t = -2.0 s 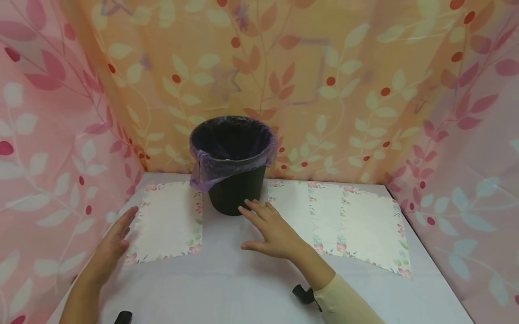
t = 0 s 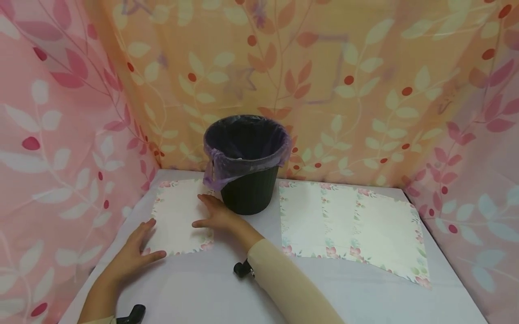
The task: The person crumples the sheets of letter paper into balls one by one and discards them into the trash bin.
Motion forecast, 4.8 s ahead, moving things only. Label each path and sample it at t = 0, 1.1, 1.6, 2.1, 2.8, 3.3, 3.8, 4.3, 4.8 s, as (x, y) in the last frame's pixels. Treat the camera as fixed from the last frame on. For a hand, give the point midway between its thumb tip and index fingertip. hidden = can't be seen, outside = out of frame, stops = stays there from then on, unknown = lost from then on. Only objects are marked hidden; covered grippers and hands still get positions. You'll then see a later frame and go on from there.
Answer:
floral-bordered white letter paper: (181, 216) (181, 216) (176, 219) (173, 219) (168, 215) (164, 227) (160, 225) (198, 218) (240, 211)
left hand: (157, 238) (154, 240) (151, 235) (141, 224) (137, 225) (126, 228) (121, 232) (157, 222) (198, 209)
right hand: (193, 210) (196, 215) (192, 216) (193, 208) (198, 199) (195, 205) (199, 214) (239, 214) (280, 211)

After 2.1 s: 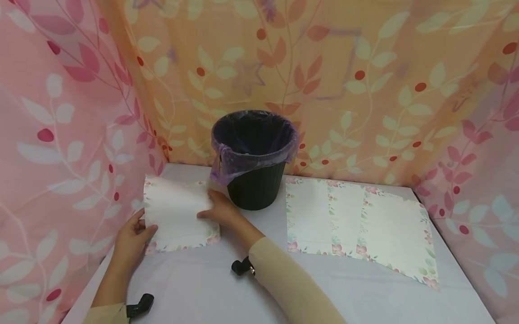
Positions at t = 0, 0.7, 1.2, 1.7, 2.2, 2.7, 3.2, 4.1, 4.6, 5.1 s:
floral-bordered white letter paper: (180, 213) (175, 208) (171, 220) (168, 218) (205, 211) (247, 205) (273, 202) (275, 208) (280, 228) (288, 219)
left hand: (149, 217) (146, 218) (135, 221) (131, 225) (165, 215) (205, 204) (233, 200) (248, 210) (260, 229) (254, 207)
right hand: (200, 202) (205, 194) (202, 199) (206, 208) (246, 210) (286, 208) (312, 206) (299, 222) (284, 230) (298, 221)

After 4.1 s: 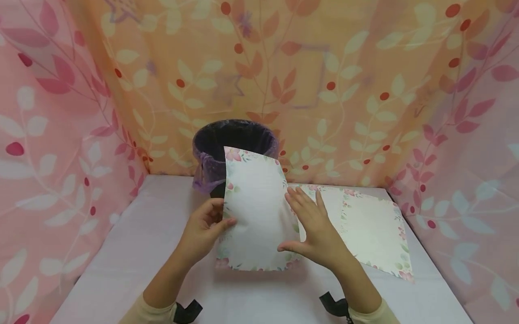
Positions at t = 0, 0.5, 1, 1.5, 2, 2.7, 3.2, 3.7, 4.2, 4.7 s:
floral-bordered white letter paper: (257, 212) (262, 230) (270, 221) (262, 232) (252, 252) (258, 238) (258, 240) (268, 233) (247, 230) (252, 226)
left hand: (232, 215) (243, 233) (237, 212) (249, 229) (240, 231) (242, 230) (242, 229) (261, 239) (234, 222) (245, 221)
right hand: (281, 224) (267, 233) (280, 224) (275, 226) (281, 230) (283, 224) (275, 229) (282, 221) (261, 237) (264, 233)

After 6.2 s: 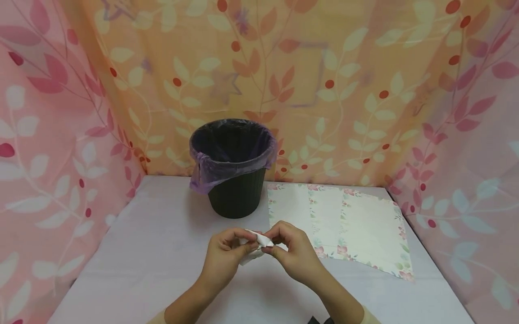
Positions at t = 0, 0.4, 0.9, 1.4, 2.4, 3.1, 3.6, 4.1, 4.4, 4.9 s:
floral-bordered white letter paper: (257, 244) (263, 241) (265, 233) (267, 247) (259, 235) (260, 237) (258, 237) (255, 237) (254, 235) (261, 240)
left hand: (258, 244) (266, 243) (257, 244) (264, 248) (254, 233) (262, 242) (257, 241) (258, 240) (258, 238) (255, 243)
right hand: (261, 247) (267, 242) (275, 232) (275, 241) (262, 241) (265, 247) (261, 238) (257, 243) stops

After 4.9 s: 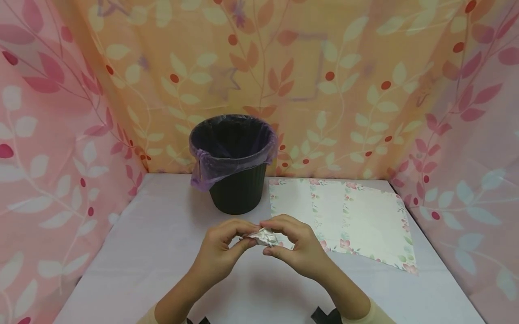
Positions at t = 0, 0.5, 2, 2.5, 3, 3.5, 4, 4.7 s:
floral-bordered white letter paper: (263, 237) (262, 233) (266, 246) (263, 245) (259, 230) (255, 239) (251, 229) (259, 232)
left hand: (257, 240) (259, 236) (262, 243) (259, 243) (258, 227) (258, 243) (251, 225) (256, 232)

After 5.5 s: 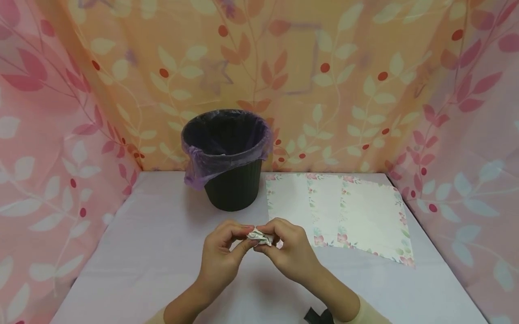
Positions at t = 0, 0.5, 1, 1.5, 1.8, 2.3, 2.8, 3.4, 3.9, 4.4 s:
left hand: (253, 237) (254, 234) (252, 233) (254, 236) (249, 231) (255, 242) (253, 235) (248, 230) (251, 232) (249, 225)
right hand: (253, 243) (252, 240) (252, 237) (254, 234) (255, 231) (264, 246) (257, 236) (257, 234) (257, 235) (260, 232)

